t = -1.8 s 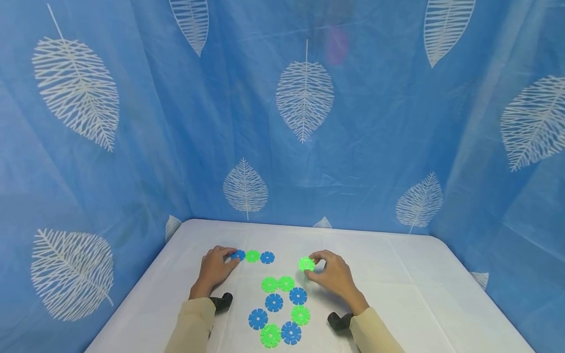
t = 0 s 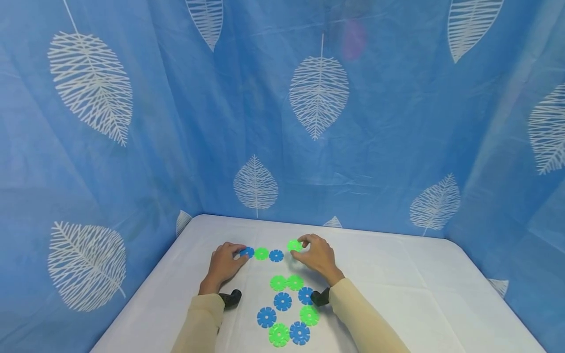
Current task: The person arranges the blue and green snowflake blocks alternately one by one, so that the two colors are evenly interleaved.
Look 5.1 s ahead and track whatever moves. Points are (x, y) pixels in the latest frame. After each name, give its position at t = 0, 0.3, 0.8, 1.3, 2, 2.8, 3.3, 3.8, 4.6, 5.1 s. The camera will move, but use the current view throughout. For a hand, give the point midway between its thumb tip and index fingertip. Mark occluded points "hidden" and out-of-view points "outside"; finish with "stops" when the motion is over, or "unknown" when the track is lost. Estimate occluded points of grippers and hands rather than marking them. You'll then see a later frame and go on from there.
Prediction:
green snowflake block: (295, 246) (292, 249) (291, 255) stops
right hand: (296, 248) (294, 251) (293, 256) (294, 258) (294, 258) (304, 246) (312, 248) (316, 266) (313, 285) (313, 289)

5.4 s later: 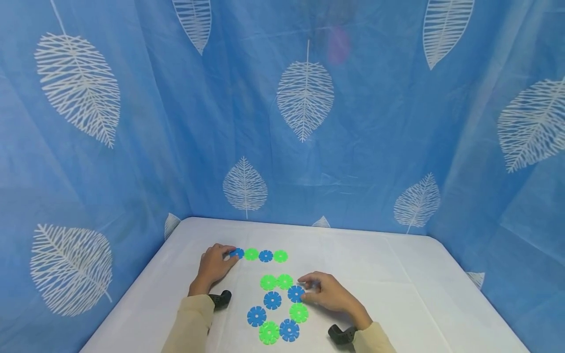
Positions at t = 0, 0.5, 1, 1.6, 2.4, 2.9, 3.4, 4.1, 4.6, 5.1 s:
blue snowflake block: (297, 294) (296, 293) (296, 293) (296, 294) (296, 294) (299, 294) (299, 295) (301, 285) (300, 262) (297, 249)
right hand: (302, 291) (300, 294) (299, 294) (300, 294) (300, 295) (301, 295) (302, 296) (305, 290) (304, 266) (301, 253)

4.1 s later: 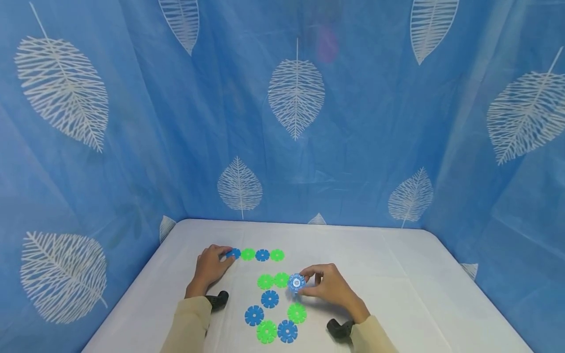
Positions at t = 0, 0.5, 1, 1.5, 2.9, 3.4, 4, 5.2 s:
blue snowflake block: (297, 283) (295, 260) (292, 247) (294, 240) (292, 255) stops
right hand: (301, 288) (299, 264) (296, 251) (296, 243) (296, 257) stops

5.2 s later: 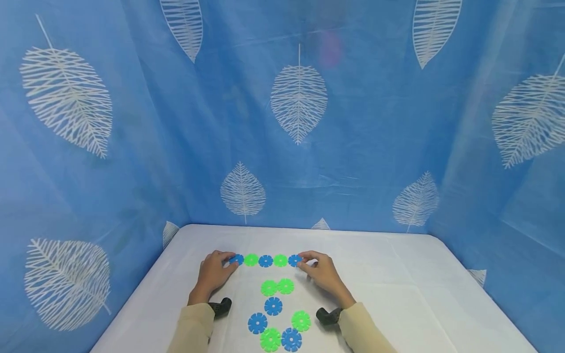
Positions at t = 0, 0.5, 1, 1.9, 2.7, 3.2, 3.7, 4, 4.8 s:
right hand: (300, 261) (297, 260) (291, 272) (286, 289) stops

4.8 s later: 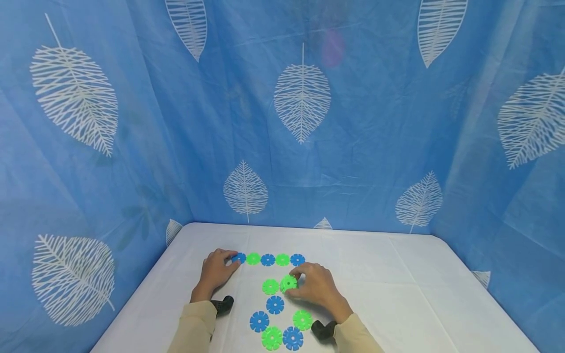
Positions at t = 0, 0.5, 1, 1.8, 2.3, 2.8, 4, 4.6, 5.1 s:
green snowflake block: (289, 284) (293, 271) (306, 252) (315, 249) (314, 255) (313, 259) stops
right hand: (289, 286) (294, 274) (308, 256) (317, 250) (315, 256) (315, 261) (317, 260) (318, 250) (310, 251)

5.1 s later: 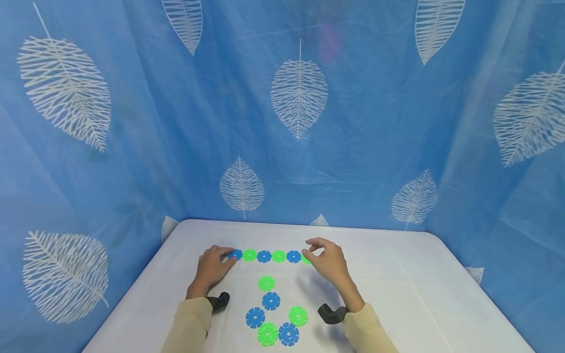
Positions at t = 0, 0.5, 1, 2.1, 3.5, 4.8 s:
right hand: (306, 249) (294, 256) (280, 271) (274, 300) stops

